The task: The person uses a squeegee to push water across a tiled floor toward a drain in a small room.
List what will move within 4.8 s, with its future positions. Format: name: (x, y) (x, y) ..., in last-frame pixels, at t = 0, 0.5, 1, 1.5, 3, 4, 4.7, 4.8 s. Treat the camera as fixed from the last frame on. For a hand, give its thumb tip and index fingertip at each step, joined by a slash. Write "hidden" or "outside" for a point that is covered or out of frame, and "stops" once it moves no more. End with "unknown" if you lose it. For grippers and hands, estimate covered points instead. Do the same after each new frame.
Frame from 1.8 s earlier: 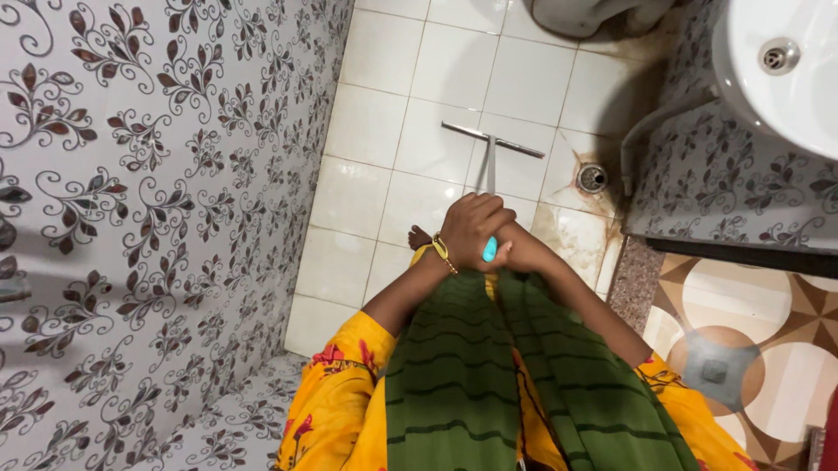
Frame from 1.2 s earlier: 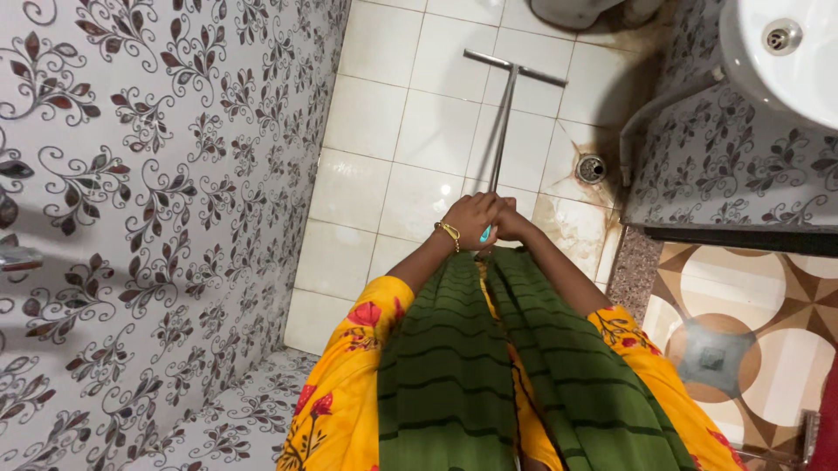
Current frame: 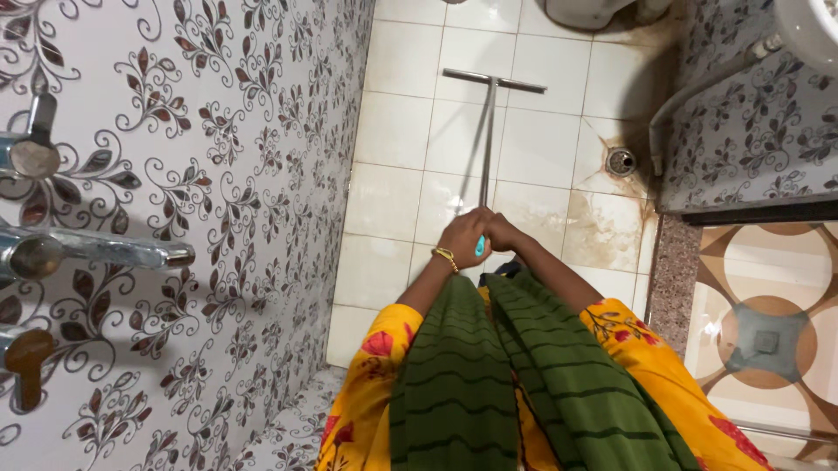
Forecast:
metal squeegee with turquoise handle tip: (488, 141) (493, 194) (525, 152) (518, 201) (553, 122) (546, 90) (527, 43) (526, 41)
left hand: (488, 242)/(492, 214) (497, 277)/(506, 248) (506, 249)/(515, 219) (523, 285)/(530, 251) (583, 198)/(583, 161) (583, 150)/(578, 118) (537, 131)/(539, 101) (538, 123)/(539, 94)
right hand: (482, 243)/(468, 232) (489, 281)/(483, 266) (498, 252)/(492, 239) (514, 291)/(503, 272) (551, 221)/(536, 214) (563, 184)/(539, 171) (524, 150)/(519, 142) (524, 145)/(518, 136)

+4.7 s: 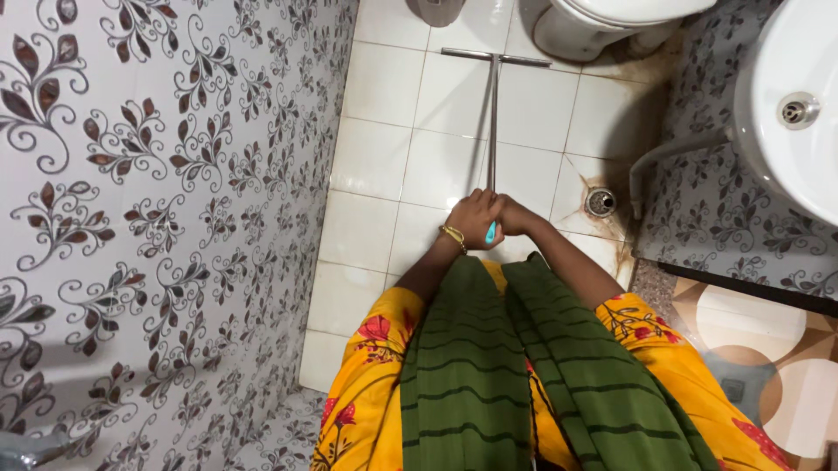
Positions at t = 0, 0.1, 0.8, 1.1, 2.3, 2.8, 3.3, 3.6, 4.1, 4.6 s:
metal squeegee with turquoise handle tip: (494, 126) (493, 124) (455, 169) (462, 130) (561, 187) (505, 263) (470, 225) (481, 207) (464, 277) (480, 213)
left hand: (496, 228)/(500, 197) (496, 221)/(499, 191) (474, 255)/(472, 218) (471, 229)/(475, 196) (538, 291)/(544, 258) (520, 358)/(518, 321) (494, 321)/(491, 290) (503, 313)/(502, 282) (473, 381)/(477, 349) (473, 322)/(475, 290)
right hand: (489, 226)/(485, 216) (490, 222)/(484, 210) (470, 262)/(453, 252) (472, 231)/(457, 223) (524, 285)/(512, 264) (501, 348)/(482, 329) (481, 309)/(468, 297) (492, 300)/(475, 287) (469, 360)/(458, 350) (464, 307)/(453, 294)

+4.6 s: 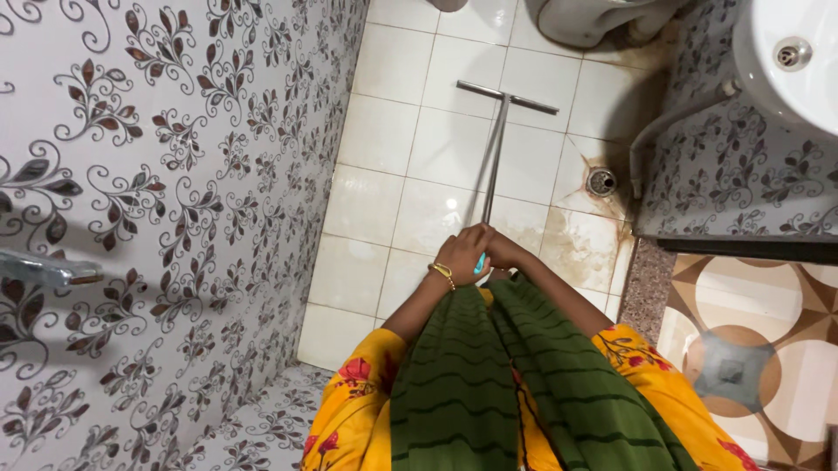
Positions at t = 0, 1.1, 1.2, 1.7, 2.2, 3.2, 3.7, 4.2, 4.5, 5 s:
metal squeegee with turquoise handle tip: (496, 160) (513, 154) (516, 157) (496, 191) (508, 137) (528, 127) (538, 165) (549, 111) (552, 119) (552, 119)
left hand: (488, 262)/(491, 230) (502, 253)/(502, 220) (508, 255)/(509, 221) (501, 277)/(505, 238) (513, 243)/(514, 214) (536, 225)/(541, 196) (574, 254)/(577, 219) (542, 211)/(548, 173) (566, 233)/(583, 190) (565, 216)/(597, 191)
right hand: (478, 260)/(466, 248) (495, 254)/(482, 241) (499, 257)/(487, 243) (500, 288)/(486, 277) (502, 242)/(493, 227) (519, 229)/(512, 217) (553, 260)/(539, 252) (534, 212)/(532, 184) (552, 236)/(559, 209) (561, 197)/(577, 186)

